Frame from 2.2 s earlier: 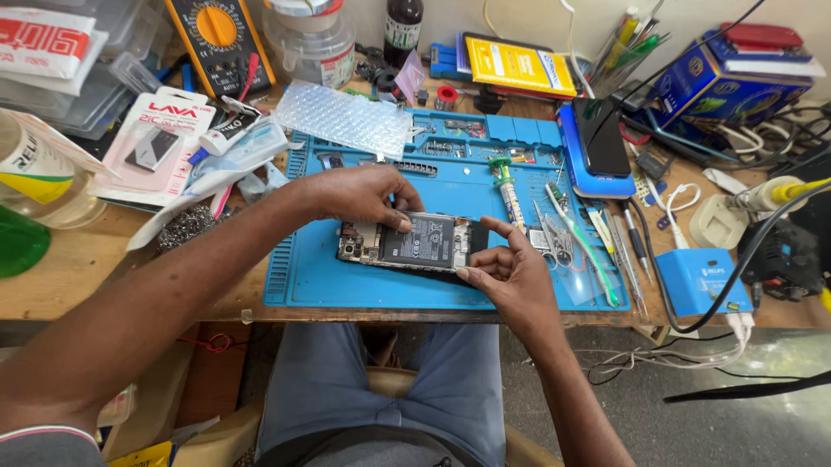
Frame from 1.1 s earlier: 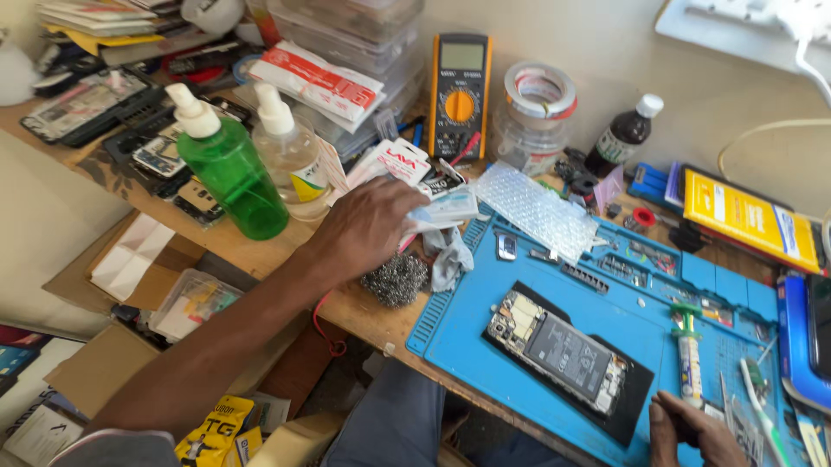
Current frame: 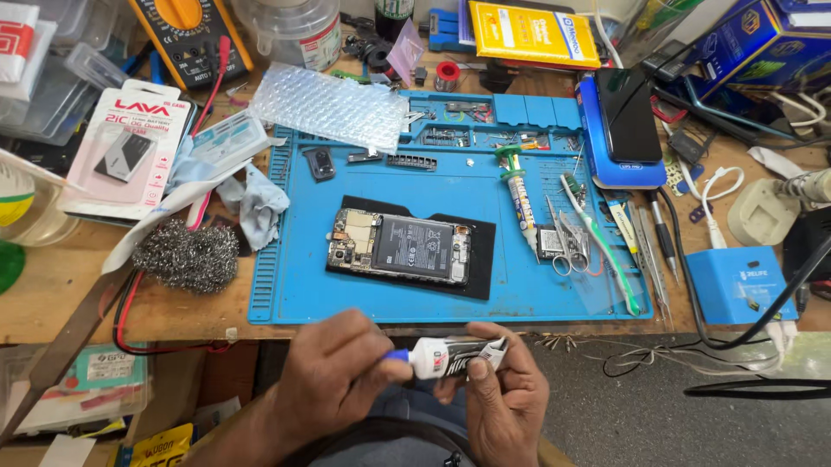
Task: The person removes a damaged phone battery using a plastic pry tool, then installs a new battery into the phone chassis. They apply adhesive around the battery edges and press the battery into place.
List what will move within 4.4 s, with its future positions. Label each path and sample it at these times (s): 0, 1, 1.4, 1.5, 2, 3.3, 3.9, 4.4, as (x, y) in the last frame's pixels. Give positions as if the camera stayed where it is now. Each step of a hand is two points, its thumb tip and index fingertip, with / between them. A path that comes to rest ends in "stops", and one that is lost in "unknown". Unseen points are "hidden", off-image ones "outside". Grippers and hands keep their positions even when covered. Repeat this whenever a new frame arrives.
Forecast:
black and white glue tube: (454, 357) (550, 248) (512, 238) (507, 237) (499, 231) (498, 229) (499, 229) (485, 234)
small blue glue cap: (396, 358) (381, 178) stops
left hand: (405, 355)/(385, 348) (426, 235)/(462, 228) (420, 233)/(451, 225) stops
right hand: (482, 360)/(478, 326) (546, 252)/(557, 236) (505, 241)/(516, 226) (504, 242)/(515, 226) (499, 236)/(509, 220) (495, 229)/(504, 213) (498, 228)/(504, 213) (498, 239)/(491, 220)

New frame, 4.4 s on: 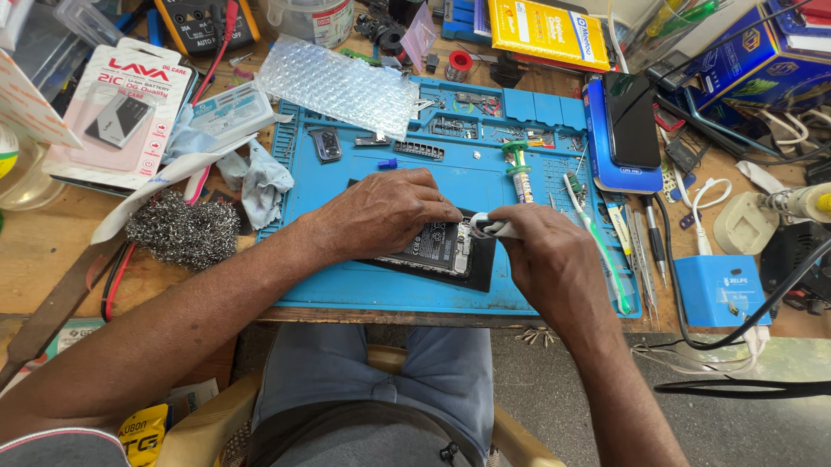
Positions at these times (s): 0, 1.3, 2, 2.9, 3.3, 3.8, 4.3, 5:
black and white glue tube: (495, 227) (564, 245) (538, 164) (528, 169) (530, 172) (508, 172) (314, 139) (313, 141)
small blue glue cap: (387, 165) hidden (471, 148) (442, 149) (443, 151) (443, 165) (361, 159) (264, 151)
left hand: (423, 223)/(454, 218) (387, 161)/(392, 154) (453, 151)/(470, 136) (445, 156)/(460, 144) (447, 157)/(462, 146) (453, 181)/(462, 145) (309, 145)/(307, 107) (419, 232)/(462, 219)
right hand: (503, 233)/(498, 214) (578, 246)/(582, 228) (549, 161)/(541, 147) (534, 171)/(534, 158) (534, 173)/(538, 159) (507, 167)/(509, 159) (504, 235)/(499, 217) (477, 218)/(478, 213)

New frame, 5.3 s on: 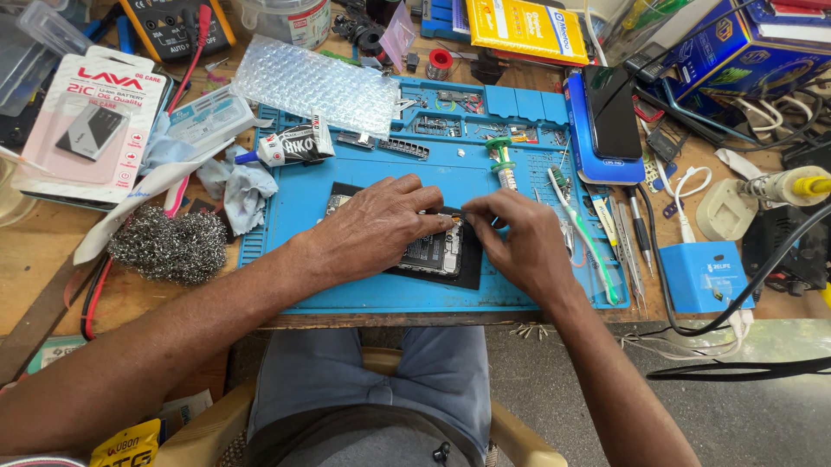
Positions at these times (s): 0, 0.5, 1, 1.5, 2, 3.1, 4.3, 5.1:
opened smartphone with exposed battery: (404, 244) (403, 242) (402, 243) (404, 247) (396, 225) (393, 223) (388, 247) (387, 246)
flat black pad: (413, 240) (413, 240) (413, 240) (413, 240) (413, 225) stops
left hand: (411, 231)/(451, 221) (403, 227)/(438, 213) (406, 230)/(440, 217) (401, 283)/(436, 229) (408, 261)/(430, 210) (406, 256)/(425, 205) (407, 281)/(423, 230) (408, 280)/(423, 231)
right hand: (471, 221)/(467, 209) (474, 238)/(461, 222) (481, 241)/(456, 222) (498, 243)/(486, 223) (481, 263)/(472, 247) (476, 200)/(472, 190) (450, 216)/(453, 215) (459, 227)/(447, 215)

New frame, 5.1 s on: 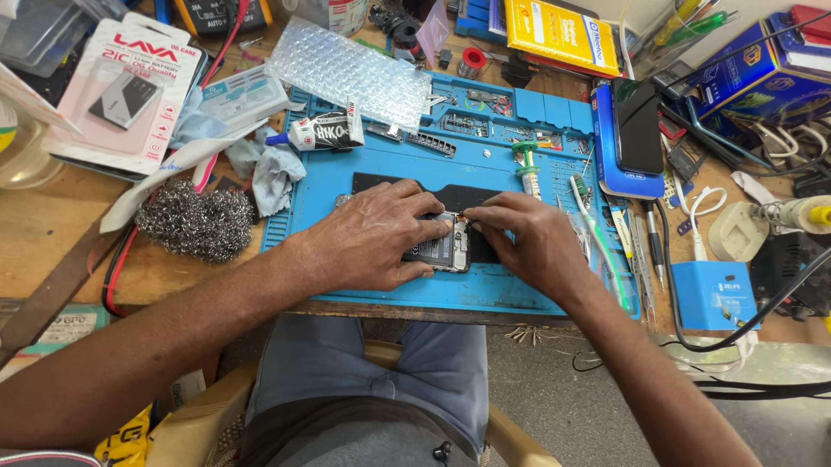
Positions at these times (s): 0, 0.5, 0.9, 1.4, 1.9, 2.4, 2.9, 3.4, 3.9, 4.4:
right hand: (481, 227)/(469, 214) (484, 231)/(469, 214) (486, 234)/(466, 217) (488, 235)/(467, 218) (494, 230)/(471, 214) (490, 232)/(468, 216) (493, 230)/(468, 215) (497, 219)/(470, 214) (493, 215)/(468, 213) (472, 218)/(472, 212)

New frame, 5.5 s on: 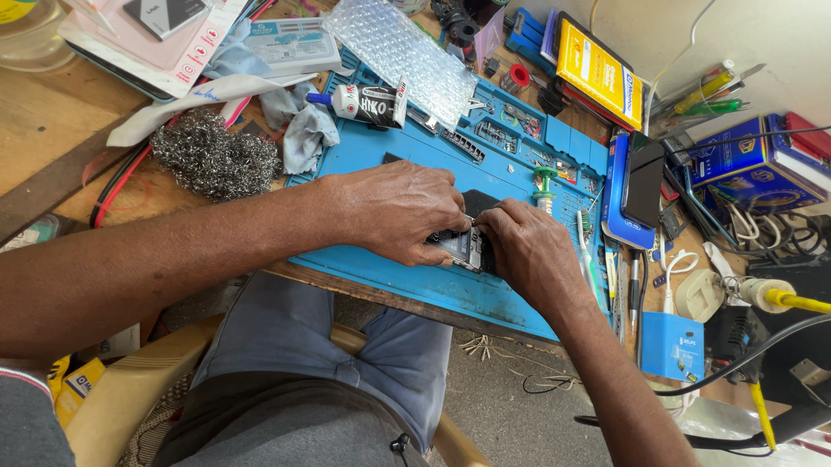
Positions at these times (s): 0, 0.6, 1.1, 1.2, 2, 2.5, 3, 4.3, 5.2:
left hand: (441, 266)/(455, 232) (431, 270)/(458, 231) (426, 266)/(462, 231) (426, 263)/(465, 230) (426, 265)/(465, 232) (429, 265)/(465, 232) (427, 265)/(461, 234) (418, 249)/(459, 229) (415, 247)/(473, 231)
right hand: (486, 231)/(485, 223) (489, 248)/(480, 230) (497, 232)/(491, 216) (495, 226)/(493, 215) (484, 229)/(487, 228) (483, 229)/(490, 230) (481, 229)/(488, 225) (481, 230)/(487, 227) (522, 238)/(520, 225)

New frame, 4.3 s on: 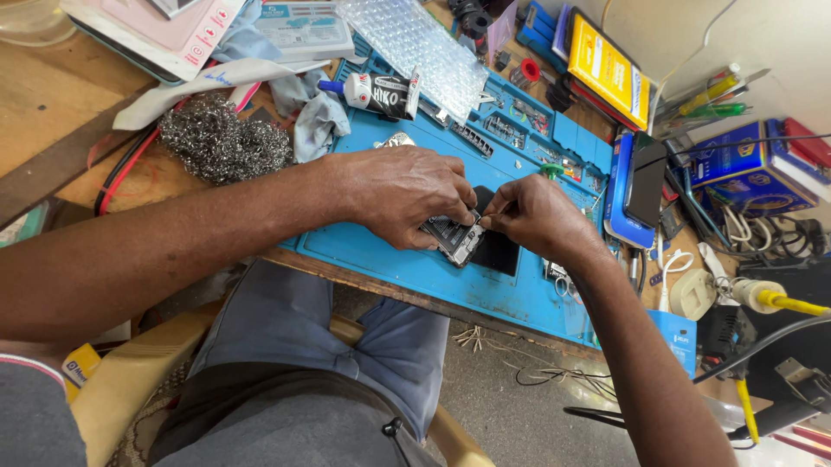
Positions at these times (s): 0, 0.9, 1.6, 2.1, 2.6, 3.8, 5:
left hand: (425, 243)/(466, 223) (422, 241)/(479, 226) (421, 245)/(477, 213) (420, 241)/(468, 212) (420, 246)/(484, 207) (421, 249)/(483, 207) (380, 208)/(425, 136)
right hand: (486, 225)/(491, 222) (527, 234)/(525, 221) (515, 244)/(510, 228) (493, 244)/(480, 225) (488, 222)/(479, 212) (485, 226)/(479, 223) (497, 223)/(486, 217)

